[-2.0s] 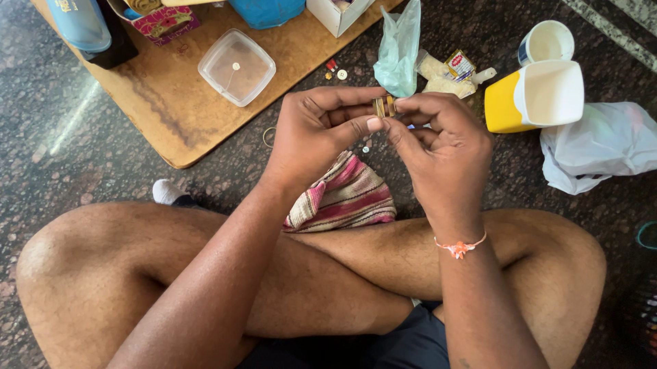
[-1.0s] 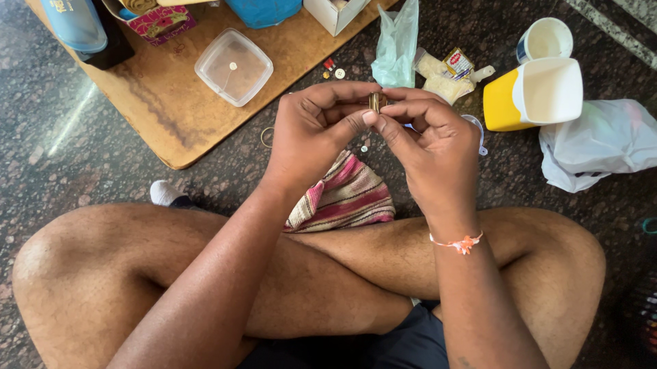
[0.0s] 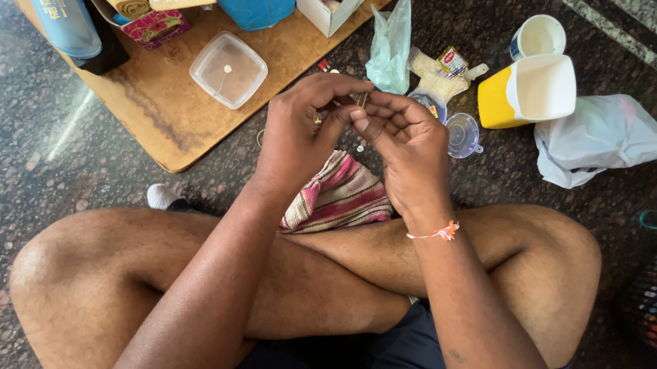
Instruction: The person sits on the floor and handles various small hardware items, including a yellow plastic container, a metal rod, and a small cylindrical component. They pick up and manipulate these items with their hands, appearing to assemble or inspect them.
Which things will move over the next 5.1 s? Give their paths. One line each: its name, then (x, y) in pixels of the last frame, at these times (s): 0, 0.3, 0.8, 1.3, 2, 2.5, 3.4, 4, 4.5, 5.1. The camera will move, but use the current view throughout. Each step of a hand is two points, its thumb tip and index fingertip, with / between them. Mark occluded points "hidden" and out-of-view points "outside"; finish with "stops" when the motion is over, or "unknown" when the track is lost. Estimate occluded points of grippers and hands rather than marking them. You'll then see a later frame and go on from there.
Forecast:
left hand: (356, 110)/(364, 85) (358, 102)/(361, 79) (344, 86)/(361, 78) (358, 98)/(372, 91) (361, 105)/(376, 92) (358, 103)/(372, 85) (357, 102)/(371, 82) stops
right hand: (360, 120)/(369, 97) (362, 118)/(370, 93) (364, 115)/(369, 96) (366, 115)/(371, 104) (366, 115)/(378, 112) (371, 112)/(387, 97) (374, 110)/(370, 107) (379, 109)/(370, 110) (374, 108)/(378, 104) (375, 109)/(375, 93)

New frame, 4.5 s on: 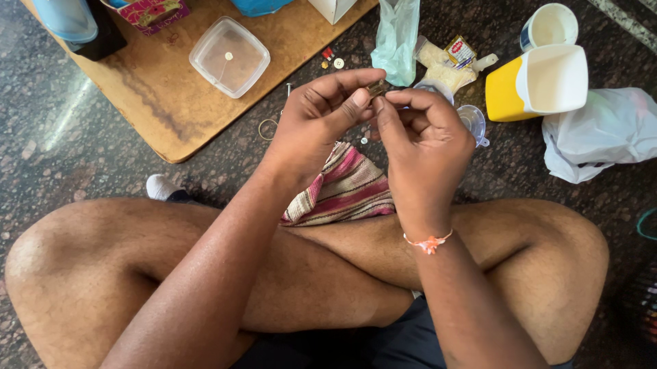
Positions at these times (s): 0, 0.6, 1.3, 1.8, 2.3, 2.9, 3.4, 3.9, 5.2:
small brass metal clasp: (378, 89) (374, 88) (374, 87) (371, 85) (372, 85) (380, 98) (379, 100) (382, 106) (379, 107)
left hand: (366, 96)/(378, 74) (365, 96)/(375, 74) (365, 98)/(375, 74) (364, 97)/(371, 72) (362, 91)/(371, 69) (366, 99)/(375, 74) (369, 101)/(372, 87) (372, 105)/(382, 92) (374, 120)/(378, 93)
right hand: (381, 102)/(385, 98) (382, 103)/(382, 86) (378, 104)/(377, 97) (372, 108)/(371, 96) (369, 109)/(380, 93) (373, 105)/(373, 95) (384, 107)/(386, 93) (395, 100)/(393, 95) (393, 106)/(390, 104)

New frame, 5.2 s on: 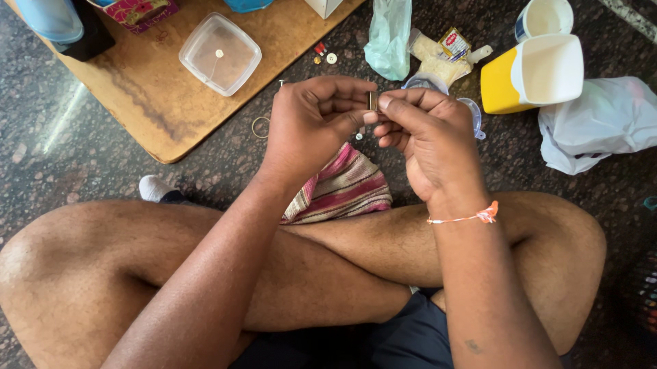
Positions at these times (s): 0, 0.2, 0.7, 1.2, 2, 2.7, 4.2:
right hand: (387, 101)/(384, 99) (387, 98)/(384, 96) (387, 99)/(384, 93) (387, 98)/(382, 90) (378, 107)/(376, 92) (379, 111)/(377, 96) (375, 106)/(376, 93)

